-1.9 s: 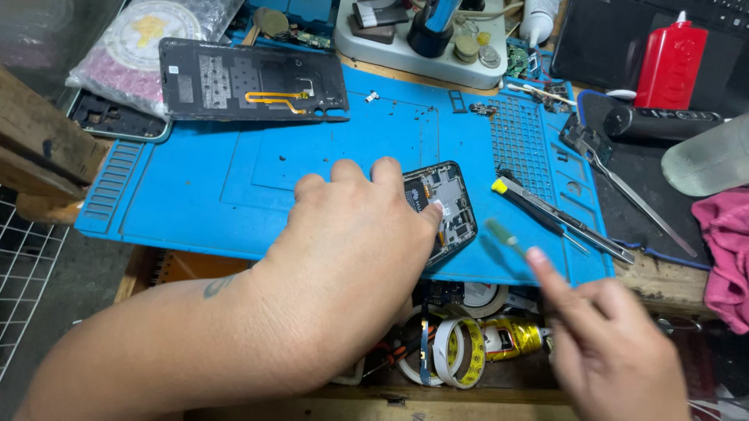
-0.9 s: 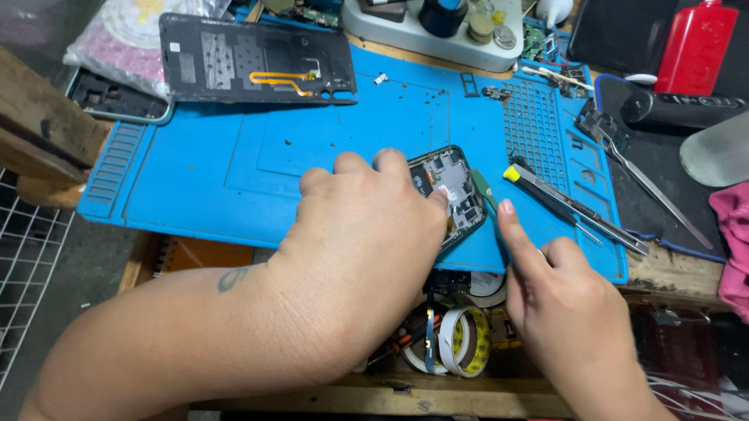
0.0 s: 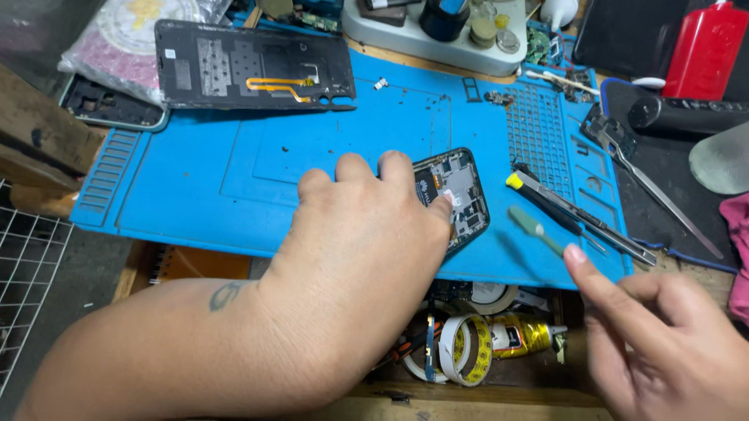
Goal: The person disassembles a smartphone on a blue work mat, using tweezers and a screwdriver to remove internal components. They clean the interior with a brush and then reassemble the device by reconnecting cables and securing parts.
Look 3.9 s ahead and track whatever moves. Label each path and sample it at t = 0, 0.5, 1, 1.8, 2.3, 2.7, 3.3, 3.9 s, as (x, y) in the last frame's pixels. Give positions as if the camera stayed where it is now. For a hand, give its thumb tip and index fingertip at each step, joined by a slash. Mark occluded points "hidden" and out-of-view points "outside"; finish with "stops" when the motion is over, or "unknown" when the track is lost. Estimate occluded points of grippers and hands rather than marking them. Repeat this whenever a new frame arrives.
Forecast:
opened smartphone with exposed battery: (412, 213) (412, 215) (409, 214) (411, 196) (414, 197) (415, 198) (421, 225) (442, 230)
green toothbrush: (580, 260) (561, 255) (552, 257) (528, 261) (506, 281) (509, 280) (595, 279) (539, 291)
left hand: (403, 235)/(413, 212) (421, 231)/(418, 218) (419, 229)/(407, 224) (422, 209)/(410, 203) (423, 214)/(416, 203) (422, 214)/(413, 204) (379, 281)/(443, 226) (380, 283)/(475, 231)
right hand: (569, 304)/(549, 248) (569, 291)/(548, 239) (569, 309)/(535, 255) (552, 302)/(530, 254) (531, 307)/(511, 256) (530, 310)/(511, 256) (604, 305)/(585, 270) (569, 325)/(529, 291)

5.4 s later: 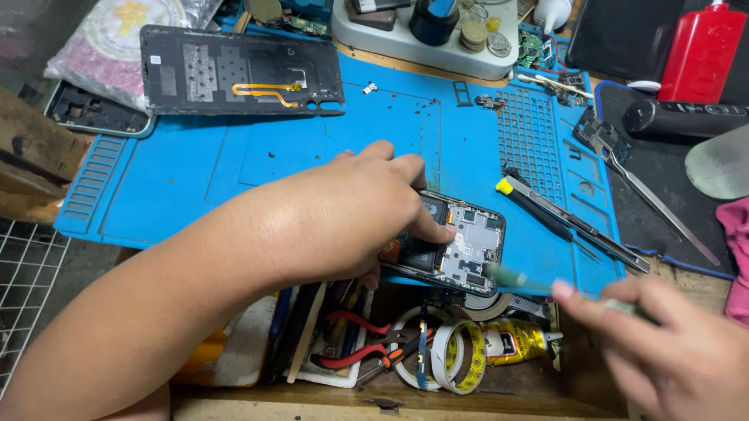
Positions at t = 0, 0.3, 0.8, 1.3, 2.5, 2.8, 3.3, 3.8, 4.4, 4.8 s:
green toothbrush: (579, 298) (584, 282) (572, 301) (550, 297) (610, 247) (613, 259) (584, 246) (558, 241) (581, 243) (600, 244)
right hand: (624, 331)/(584, 292) (609, 330)/(570, 289) (608, 341)/(561, 295) (577, 322)/(533, 276) (594, 286)/(564, 238) (609, 285)/(586, 239) (611, 284)/(581, 247) (578, 271)/(539, 232) (590, 269)/(545, 231) (635, 272)/(601, 234)

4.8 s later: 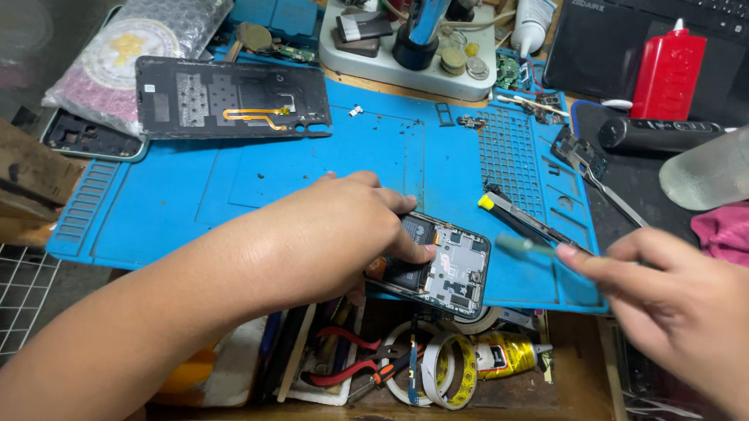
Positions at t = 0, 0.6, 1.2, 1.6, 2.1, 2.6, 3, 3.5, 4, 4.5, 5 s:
opened smartphone with exposed battery: (412, 254) (414, 255) (413, 255) (412, 255) (412, 256) (411, 256) (412, 258) (405, 251) (418, 272) (421, 289) (416, 288)
green toothbrush: (579, 257) (531, 241) (496, 229) (488, 230) (535, 253) (549, 262) (587, 315) (548, 309) (639, 332) (585, 352) (631, 331)
left hand: (351, 279)/(433, 255) (348, 285)/(437, 257) (347, 283)/(431, 259) (352, 279)/(429, 257) (345, 284)/(432, 256) (350, 285)/(435, 256) (369, 309)/(441, 259) (408, 315)/(457, 279) (398, 330)/(510, 266) (381, 346)/(510, 302) (363, 339)/(497, 284)
right hand: (614, 284)/(579, 247) (559, 276)/(511, 237) (518, 246)/(467, 215) (523, 257)/(470, 227) (544, 299)/(499, 252) (573, 311)/(527, 269) (585, 337)/(570, 303) (580, 326)/(528, 282) (620, 332)/(616, 306) (544, 359)/(532, 349) (598, 317)/(588, 304)

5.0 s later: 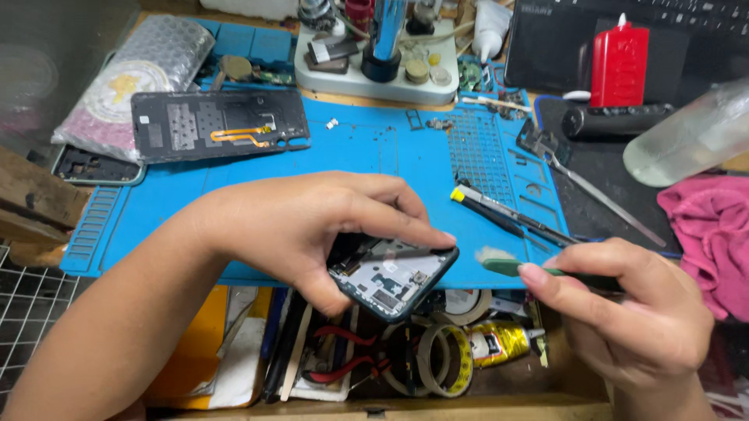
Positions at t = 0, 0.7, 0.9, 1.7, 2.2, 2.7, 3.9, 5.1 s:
opened smartphone with exposed battery: (380, 260) (375, 254) (368, 245) (334, 230) (334, 230) (351, 230) (320, 162) (314, 177)
green toothbrush: (568, 277) (529, 262) (587, 260) (606, 320) (638, 295) (742, 287) (639, 194) (639, 194)
black plastic speaker cover: hidden hidden hidden hidden (235, 227) hidden (327, 262) (315, 259)
small black component with flex cable: (465, 182) (465, 182) (465, 182) (465, 182) (465, 182) (465, 182) (465, 182) (445, 123)
left hand: (338, 309)/(447, 247) (335, 306)/(446, 237) (333, 304)/(435, 213) (413, 240)/(409, 153) (255, 98)/(264, 89) (353, 265)/(356, 186) (330, 155)/(331, 120) (321, 176)/(328, 144)
right hand: (551, 276)/(536, 262) (530, 273)/(499, 251) (586, 283)/(556, 249) (595, 351)/(572, 316) (600, 299)/(589, 283) (702, 298)/(717, 281) (521, 193)/(519, 179) (444, 109)/(453, 105)

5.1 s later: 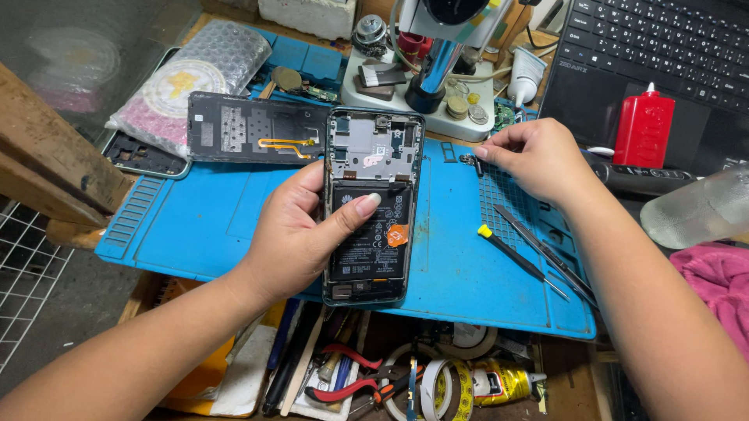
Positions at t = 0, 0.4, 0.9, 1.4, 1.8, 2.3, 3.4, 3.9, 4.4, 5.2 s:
opened smartphone with exposed battery: (372, 207) (375, 203) (398, 209) (417, 272) (379, 251) (368, 254) (368, 252) (372, 259) stops
black plastic speaker cover: (367, 289) (389, 285) (447, 277) (479, 280) (438, 257) (428, 259) (428, 268) (424, 269) (424, 272) (432, 265)
left hand: (372, 204)/(380, 174) (365, 205)/(380, 177) (366, 209)/(348, 135) (407, 315)/(436, 254) (355, 296)/(395, 242) (369, 306)/(401, 241) (278, 154)/(338, 126) (364, 293)/(392, 244) (362, 294)/(390, 258) (362, 297)/(392, 259)
right hand: (480, 151)/(487, 148) (483, 204)/(483, 180) (480, 244)/(464, 219) (466, 242)/(453, 233) (480, 264)/(467, 244) (476, 262)/(439, 244) (473, 245)/(428, 249) (465, 249)/(426, 256) (451, 255)/(414, 259) (448, 310)/(419, 261)

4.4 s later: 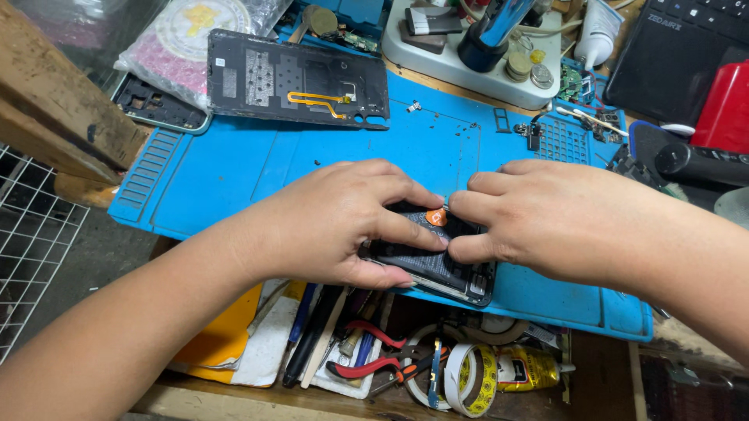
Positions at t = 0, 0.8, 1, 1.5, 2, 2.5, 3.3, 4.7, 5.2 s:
black plastic speaker cover: (482, 271) (489, 263) (489, 260) (494, 250) (509, 217) (510, 209) (668, 158) (561, 164) (561, 164)
right hand: (506, 248)/(460, 249) (499, 312)/(466, 253) (497, 299)/(477, 248) (493, 272)/(513, 208) (530, 226)/(526, 201) (513, 224)/(513, 192) (679, 156)/(683, 135) (473, 312)/(496, 242) (470, 309)/(492, 240)

